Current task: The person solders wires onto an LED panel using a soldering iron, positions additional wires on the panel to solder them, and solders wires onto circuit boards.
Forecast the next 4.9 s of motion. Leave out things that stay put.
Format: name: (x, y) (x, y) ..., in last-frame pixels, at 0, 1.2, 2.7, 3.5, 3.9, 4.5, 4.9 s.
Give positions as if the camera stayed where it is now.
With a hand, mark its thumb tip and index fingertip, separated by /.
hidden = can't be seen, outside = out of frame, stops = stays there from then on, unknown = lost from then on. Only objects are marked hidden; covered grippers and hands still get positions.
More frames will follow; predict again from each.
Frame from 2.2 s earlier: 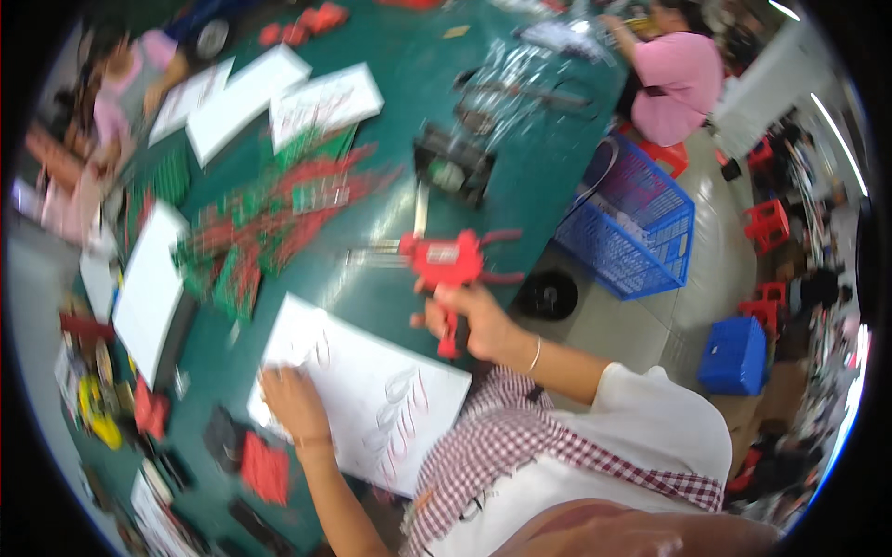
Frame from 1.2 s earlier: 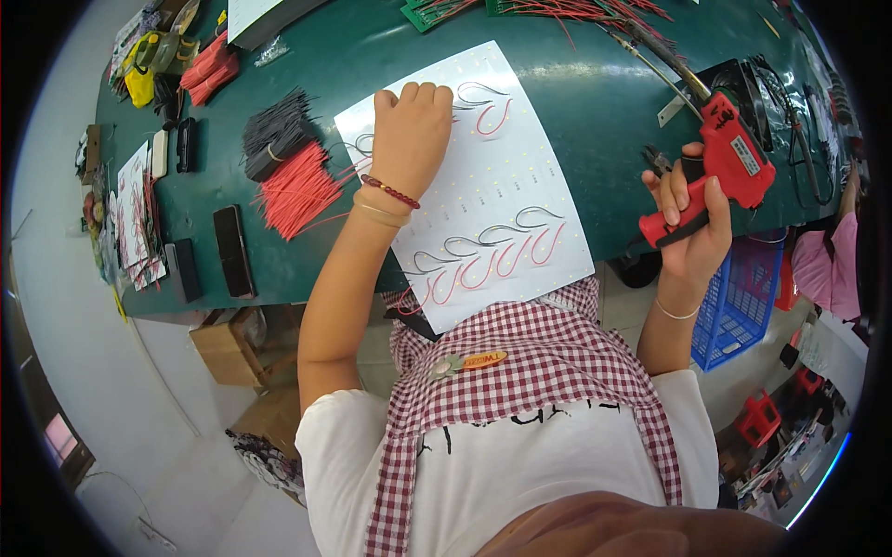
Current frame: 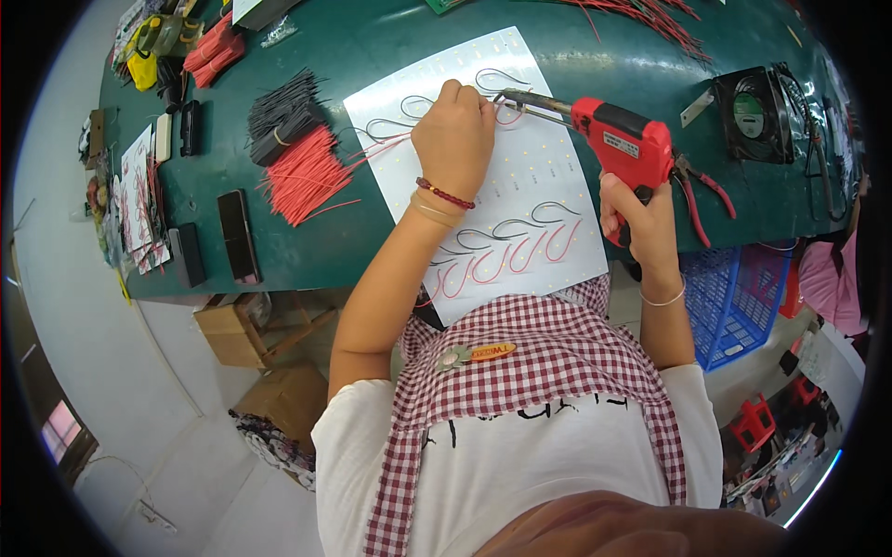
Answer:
red soldering gun: (627, 145) (620, 155) (647, 144) (594, 151) (594, 152) (639, 151) (650, 142)
right hand: (604, 178)/(600, 174) (594, 186)/(601, 192) (618, 179)/(609, 159) (571, 188)/(574, 186) (568, 190)/(578, 192) (605, 183)/(598, 162) (615, 182)/(609, 155)

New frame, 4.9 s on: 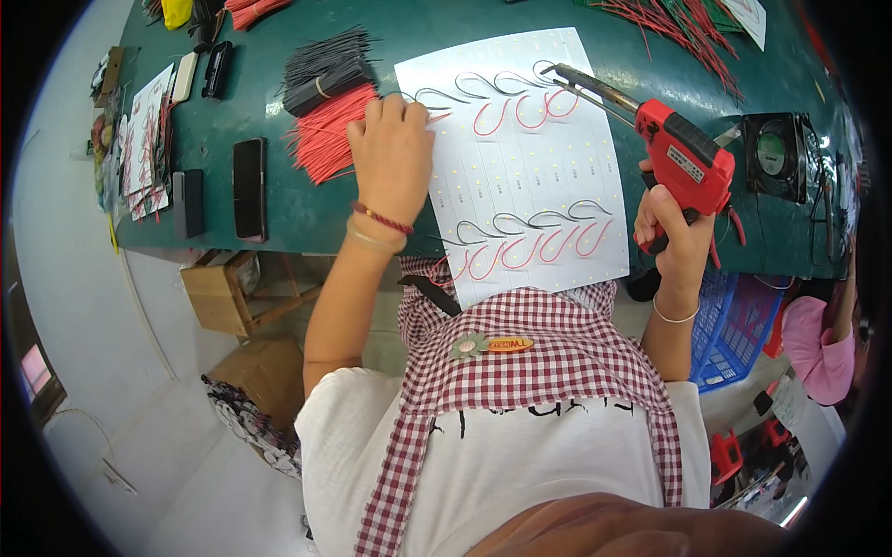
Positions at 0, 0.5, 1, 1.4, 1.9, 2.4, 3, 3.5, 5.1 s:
red soldering gun: (687, 159) (668, 152) (607, 144) (611, 146) (614, 143) (662, 155) (693, 160) (657, 127) (583, 141)
left hand: (436, 134)/(432, 116) (453, 96)/(447, 89) (460, 110)/(457, 112) (461, 110)/(461, 109) (463, 105)/(459, 107) (511, 181)/(479, 138) (381, 122)/(382, 118) (395, 116)/(399, 104) (432, 119)/(429, 121)
right hand: (653, 188)/(647, 164) (635, 185)/(629, 167) (581, 181)/(586, 184) (583, 180)/(587, 184) (588, 178)/(591, 182) (630, 186)/(621, 169) (660, 190)/(652, 167) (636, 161)/(613, 148) (556, 179)/(560, 184)

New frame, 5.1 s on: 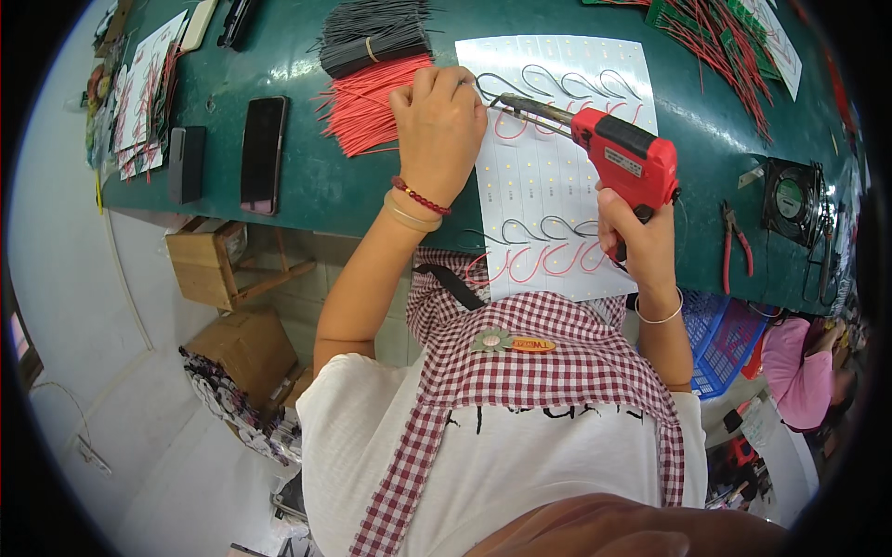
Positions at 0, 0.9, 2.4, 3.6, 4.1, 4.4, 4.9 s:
red soldering gun: (630, 159) (668, 166) (767, 236) (776, 283) (775, 324) (786, 312) (782, 305)
white LED panel with looped wires: (560, 168) (560, 168) (592, 164) (606, 139) stops
green circuit board with red and black wires: hidden hidden hidden hidden (693, 25) (609, 219) (579, 202)
left hand: (474, 106)/(472, 107) (476, 110)/(473, 108) (556, 175)/(532, 113) (663, 76)/(706, 68) (706, 51)/(736, 40) (579, 240)/(620, 199) (554, 208)/(577, 181)
right hand: (600, 191)/(600, 195) (642, 194)/(626, 180) (750, 242)/(738, 221) (763, 281)/(757, 262) (764, 320)/(761, 304) (773, 306)/(772, 288) (768, 305)/(767, 282)

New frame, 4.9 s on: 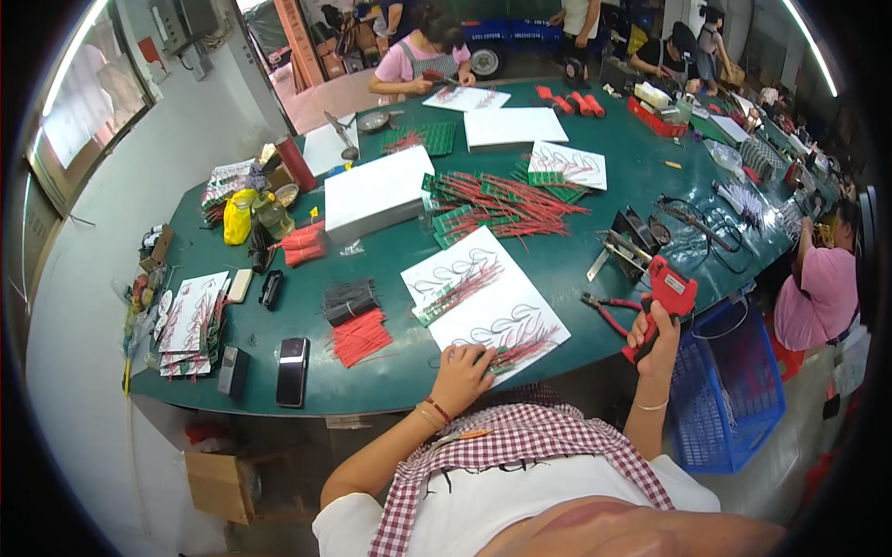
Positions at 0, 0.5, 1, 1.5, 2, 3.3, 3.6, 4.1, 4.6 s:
red soldering gun: (670, 290) (690, 302) (698, 311) (703, 309) (699, 296) (660, 272) (645, 235) (532, 263) (519, 256)
left hand: (491, 377)/(494, 350) (513, 346)/(511, 318) (495, 458)/(519, 445) (541, 521)/(562, 516) (673, 482)/(673, 489) (426, 448)/(447, 479) (406, 326)/(422, 329) (526, 353)/(515, 332) (519, 335)/(508, 320)
right hand: (659, 301)/(648, 295) (676, 312)/(667, 307) (683, 321)/(675, 312) (687, 321)/(679, 313) (685, 307)/(675, 300) (645, 285)/(637, 278) (638, 248)/(619, 244) (538, 275)/(510, 286) (663, 343)/(568, 323)

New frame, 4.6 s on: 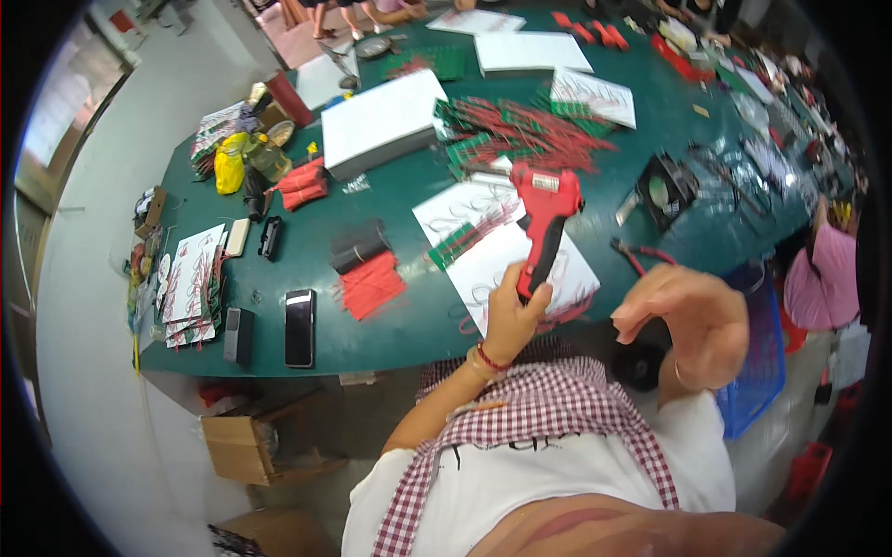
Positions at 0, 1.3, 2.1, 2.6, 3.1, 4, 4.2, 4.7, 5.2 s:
red soldering gun: (546, 195) (549, 207) (550, 212) (560, 209) (557, 207) (664, 199) (669, 193) (642, 176) (642, 180)
left hand: (548, 284)/(534, 266) (547, 304)/(529, 273) (547, 312)/(525, 279) (554, 312)/(536, 281) (546, 309)/(525, 277) (448, 253)/(444, 251) (449, 257)/(449, 255) (448, 250)/(450, 243) (459, 264)/(459, 261)
right hand: (741, 341)/(634, 299) (722, 499)/(723, 491) (656, 472)/(557, 507) (595, 398)/(546, 422) (587, 306)/(571, 319) (647, 226)/(635, 203) (652, 222)/(638, 198) (629, 210)/(613, 187) (626, 213)/(610, 191)

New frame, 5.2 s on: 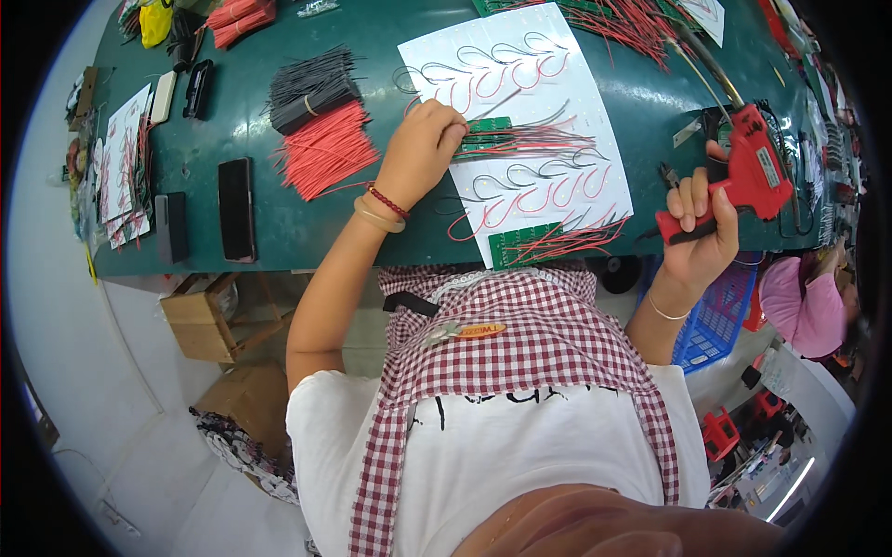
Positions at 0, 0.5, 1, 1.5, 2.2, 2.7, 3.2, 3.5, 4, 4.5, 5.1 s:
red soldering gun: (757, 167) (603, 53) (563, 59) (571, 53) (555, 108) (553, 115) (551, 119) (556, 116) stops
green circuit board with red and black wires: (486, 138) (431, 123) stops
left hand: (460, 132)/(461, 128) (458, 113)/(459, 113) (390, 80)/(394, 75) (415, 90)/(411, 92) (411, 102)/(407, 106) stops
right hand: (721, 190)/(708, 140) (574, 78)/(558, 49) (528, 90)/(522, 59) (544, 83)/(530, 57) (534, 142)/(536, 152) (534, 150)/(536, 155) (533, 155)/(532, 151) (534, 152)/(539, 154) (538, 152)/(541, 157) (537, 156)/(535, 150) (539, 155)/(545, 158)

